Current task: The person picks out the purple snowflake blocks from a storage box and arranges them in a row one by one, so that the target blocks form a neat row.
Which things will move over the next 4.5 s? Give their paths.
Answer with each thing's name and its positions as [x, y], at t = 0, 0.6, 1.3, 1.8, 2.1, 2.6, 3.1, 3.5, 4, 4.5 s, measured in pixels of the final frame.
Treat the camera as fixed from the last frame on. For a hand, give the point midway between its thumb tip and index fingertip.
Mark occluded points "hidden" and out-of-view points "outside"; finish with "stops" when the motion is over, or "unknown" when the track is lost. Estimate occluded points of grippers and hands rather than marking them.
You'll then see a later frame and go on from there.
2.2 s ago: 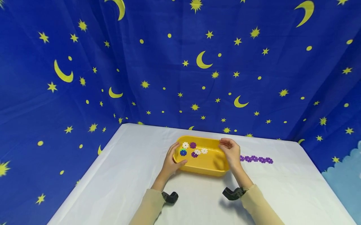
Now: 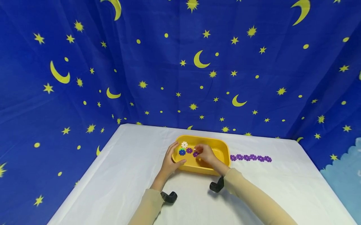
purple snowflake block: [196, 154] [196, 154] [195, 156] [194, 155] [195, 151] [196, 147] [200, 143] [206, 142] [217, 142] [229, 142]
right hand: [194, 154] [193, 155] [193, 157] [192, 154] [193, 150] [194, 147] [198, 143] [204, 142] [216, 142] [228, 142]

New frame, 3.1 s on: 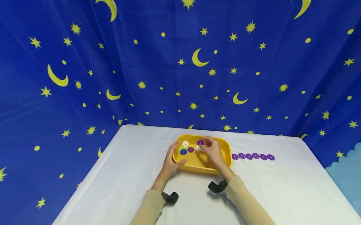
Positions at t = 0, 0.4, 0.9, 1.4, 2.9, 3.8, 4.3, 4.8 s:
purple snowflake block: [200, 142] [206, 141] [217, 142] [229, 141] [266, 144] [277, 150] [280, 155] [280, 156]
right hand: [198, 143] [204, 141] [216, 142] [229, 141] [265, 143] [276, 150] [280, 154] [280, 156]

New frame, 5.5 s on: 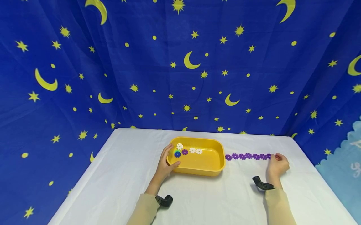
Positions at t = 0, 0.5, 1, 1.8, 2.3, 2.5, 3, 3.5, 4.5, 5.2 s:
right hand: [275, 154] [270, 149] [262, 145] [245, 139] [234, 139] [228, 139] [216, 138] [205, 139] [185, 144] [183, 149]

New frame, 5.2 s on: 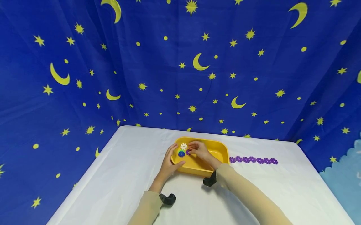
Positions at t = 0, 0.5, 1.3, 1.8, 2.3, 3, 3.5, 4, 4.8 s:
purple snowflake block: [188, 153] [189, 154] [190, 154] [190, 150] [192, 146] [202, 145] [211, 144] [223, 144] [244, 148]
right hand: [187, 149] [187, 151] [185, 152] [186, 150] [189, 145] [199, 144] [208, 143] [221, 142] [242, 147]

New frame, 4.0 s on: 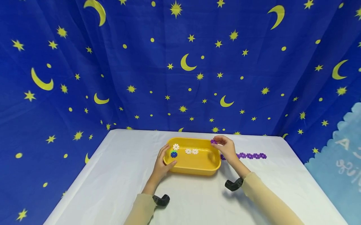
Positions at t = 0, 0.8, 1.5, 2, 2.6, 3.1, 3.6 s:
purple snowflake block: [214, 142] [234, 145] [249, 146] [258, 149] [267, 152] [270, 154] [270, 155]
right hand: [211, 141] [231, 144] [247, 145] [257, 148] [266, 151] [269, 152] [270, 154]

